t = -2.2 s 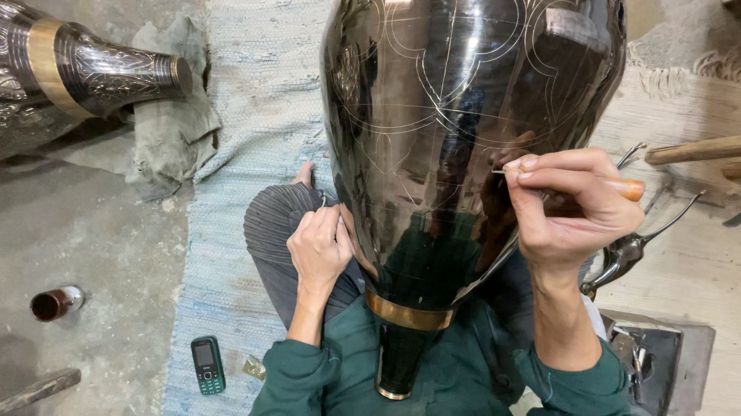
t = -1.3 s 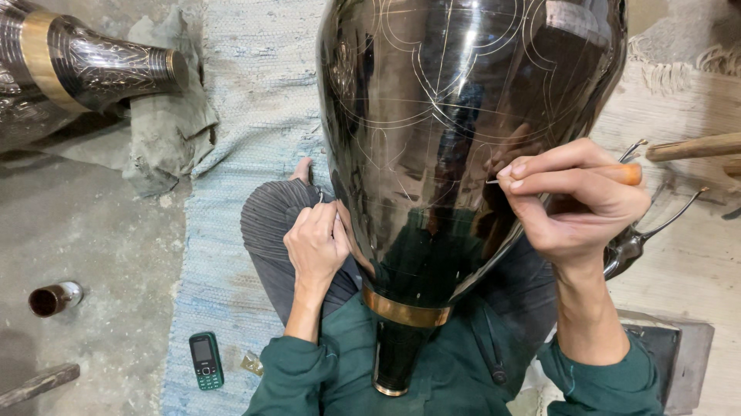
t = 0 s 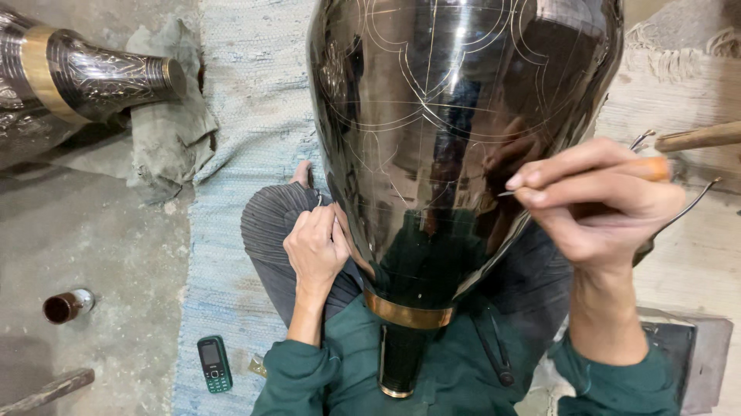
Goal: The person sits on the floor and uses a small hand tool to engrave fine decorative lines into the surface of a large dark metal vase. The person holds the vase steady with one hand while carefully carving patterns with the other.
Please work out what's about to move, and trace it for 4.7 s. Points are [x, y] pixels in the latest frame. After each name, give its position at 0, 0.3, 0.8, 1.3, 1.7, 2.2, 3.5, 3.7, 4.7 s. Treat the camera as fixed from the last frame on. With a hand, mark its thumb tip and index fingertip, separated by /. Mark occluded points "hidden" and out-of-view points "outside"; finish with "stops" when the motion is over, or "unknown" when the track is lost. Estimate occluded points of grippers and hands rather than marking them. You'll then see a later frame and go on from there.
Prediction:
large dark metal vase with brass band and outline engraving: [452, 144] [447, 148] [444, 150] [443, 151] [441, 153] [437, 155] [442, 154] [440, 151] [437, 142]
orange-handled engraving tool: [586, 180] [563, 204] [557, 199] [560, 202] [561, 205] [559, 214] [569, 165] [559, 166] [565, 208]
left hand: [335, 218]/[335, 214] [335, 218]/[333, 220] [335, 216]/[333, 216] [335, 218]/[333, 218] [334, 220]/[333, 218] [332, 220]/[331, 223] [337, 216]/[322, 180] [332, 217]/[324, 183] [348, 217]/[332, 182]
right hand: [523, 180]/[538, 192] [509, 190]/[521, 206] [505, 182]/[517, 198] [502, 187]/[516, 201] [502, 197]/[518, 209] [503, 208]/[518, 220] [588, 139]/[569, 122] [581, 129]/[554, 123] [524, 192]/[548, 186]

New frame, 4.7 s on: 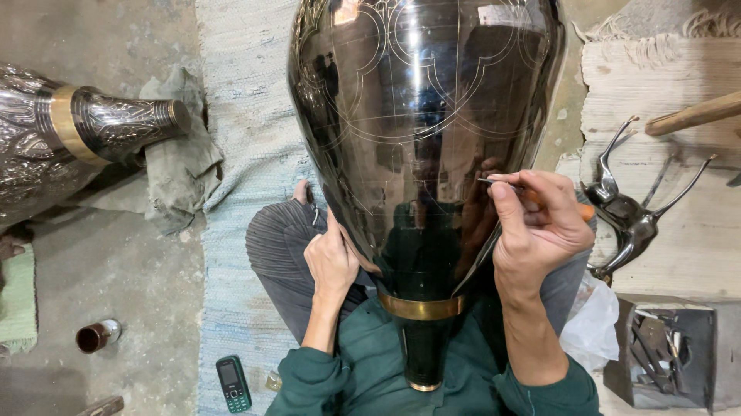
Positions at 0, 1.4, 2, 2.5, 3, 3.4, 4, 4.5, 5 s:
orange-handled engraving tool: [536, 196] [522, 218] [507, 232] [496, 238] [551, 167] [549, 166] [546, 168] [546, 171] [543, 179]
right hand: [498, 185]/[518, 177] [483, 200]/[493, 207] [467, 213]/[476, 219] [454, 220]/[462, 226] [513, 155]/[528, 157] [512, 148]/[527, 151] [505, 151]/[519, 158] [502, 156]/[513, 164] [501, 166]/[512, 174]

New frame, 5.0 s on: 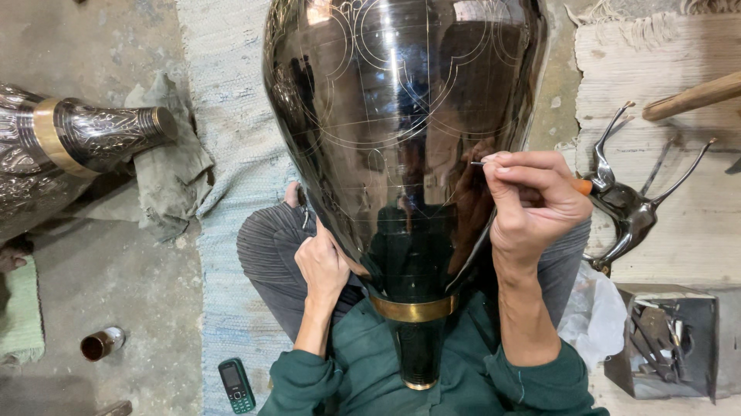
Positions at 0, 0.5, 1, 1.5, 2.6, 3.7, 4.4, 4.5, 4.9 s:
large dark metal vase with brass band and outline engraving: [408, 154] [407, 153] [407, 154] [408, 155] [411, 146] [419, 143] [423, 140] stops
orange-handled engraving tool: [533, 176] [530, 185] [525, 193] [523, 195] [590, 73] [547, 105] [455, 115] [453, 119] [462, 120]
left hand: [345, 231]/[325, 202] [344, 232]/[324, 204] [346, 232]/[325, 204] [347, 232]/[325, 204] [334, 226]/[310, 198] [336, 229]/[332, 207] stops
right hand: [488, 163]/[499, 172] [489, 169]/[500, 180] [484, 177]/[496, 187] [481, 179]/[493, 189] [582, 55]/[560, 60] [497, 124]/[517, 69] [410, 131]/[405, 129] [410, 130]/[402, 134] [417, 134]/[409, 138]

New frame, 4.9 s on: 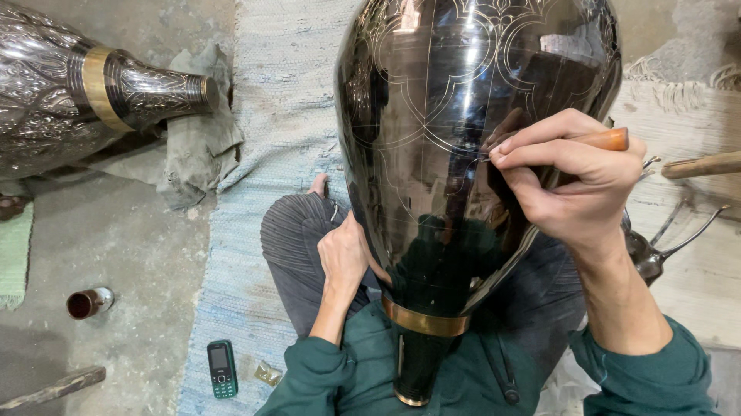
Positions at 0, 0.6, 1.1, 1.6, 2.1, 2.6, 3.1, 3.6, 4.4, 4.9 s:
orange-handled engraving tool: [555, 149] [558, 170] [557, 183] [555, 192] [554, 194] [556, 185] [576, 194] [557, 221] stops
right hand: [501, 154]/[500, 156] [501, 158]/[507, 164] [502, 172]/[508, 178] [498, 185]/[509, 192] [496, 190]/[506, 197] [506, 193]/[503, 194] [521, 194]/[534, 202] [506, 203]/[516, 215] [503, 205]/[514, 217] [502, 212]/[516, 221]

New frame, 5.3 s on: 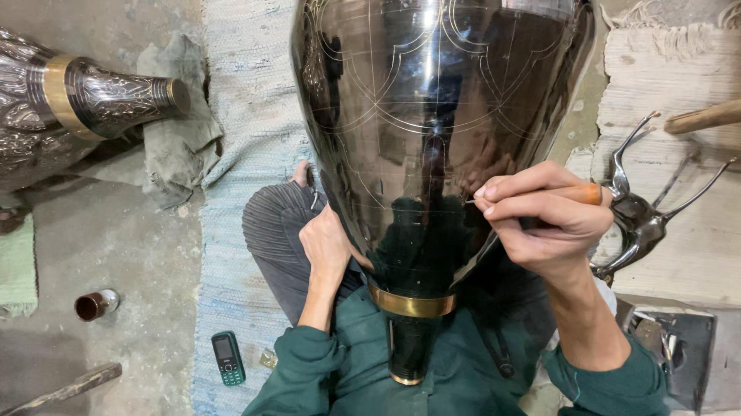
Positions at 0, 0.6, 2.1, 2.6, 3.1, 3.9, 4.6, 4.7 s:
large dark metal vase with brass band and outline engraving: [434, 146] [431, 146] [421, 143] [422, 144] [421, 145] [420, 141] [413, 142] [412, 141]
orange-handled engraving tool: [535, 198] [543, 206] [554, 200] [547, 213] [531, 229] [576, 167] [574, 163] [573, 162]
left hand: [343, 213]/[339, 192] [347, 213]/[342, 199] [343, 212]/[340, 206] [343, 211]/[341, 208] [342, 212]/[340, 203] [337, 210]/[338, 203] [336, 210]/[337, 210] [336, 210]/[337, 210]
right hand: [479, 197]/[490, 208] [487, 206]/[499, 214] [517, 182]/[531, 196] [510, 195]/[523, 209] [494, 208]/[504, 223] [543, 150]/[559, 161] [537, 145]/[554, 157] [534, 145]/[550, 157]

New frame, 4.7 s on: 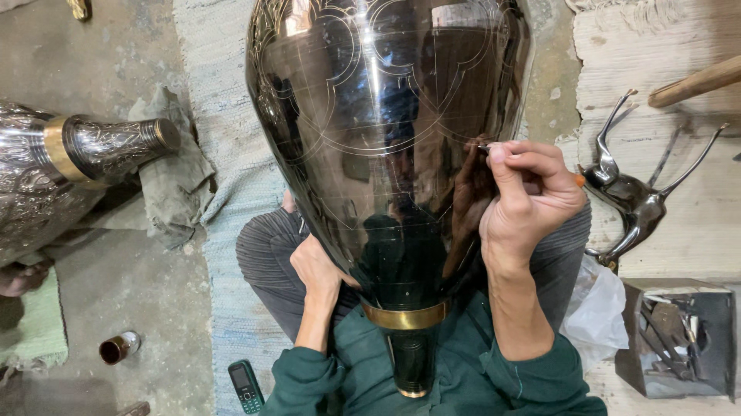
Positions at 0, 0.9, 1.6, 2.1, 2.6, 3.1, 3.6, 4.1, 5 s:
large dark metal vase with brass band and outline engraving: [393, 156] [390, 158] [392, 157] [393, 157] [394, 157] [407, 155] [407, 152] [386, 142] [408, 132]
orange-handled engraving tool: [533, 163] [527, 174] [524, 194] [521, 200] [516, 201] [575, 122] [544, 123] [537, 143] [385, 142]
left hand: [327, 233]/[329, 232] [330, 235]/[329, 233] [326, 233]/[328, 233] [325, 232]/[329, 233] [327, 233]/[330, 230] [316, 231]/[301, 200] [306, 232]/[323, 207] [313, 216]/[334, 221] [335, 241]/[331, 242]
right hand: [493, 151]/[509, 161] [486, 164]/[502, 176] [484, 181]/[500, 195] [481, 186]/[497, 200] [477, 186]/[490, 200] [570, 91]/[549, 97] [560, 69]/[516, 86] [493, 142]/[500, 94] [351, 155]/[339, 152]

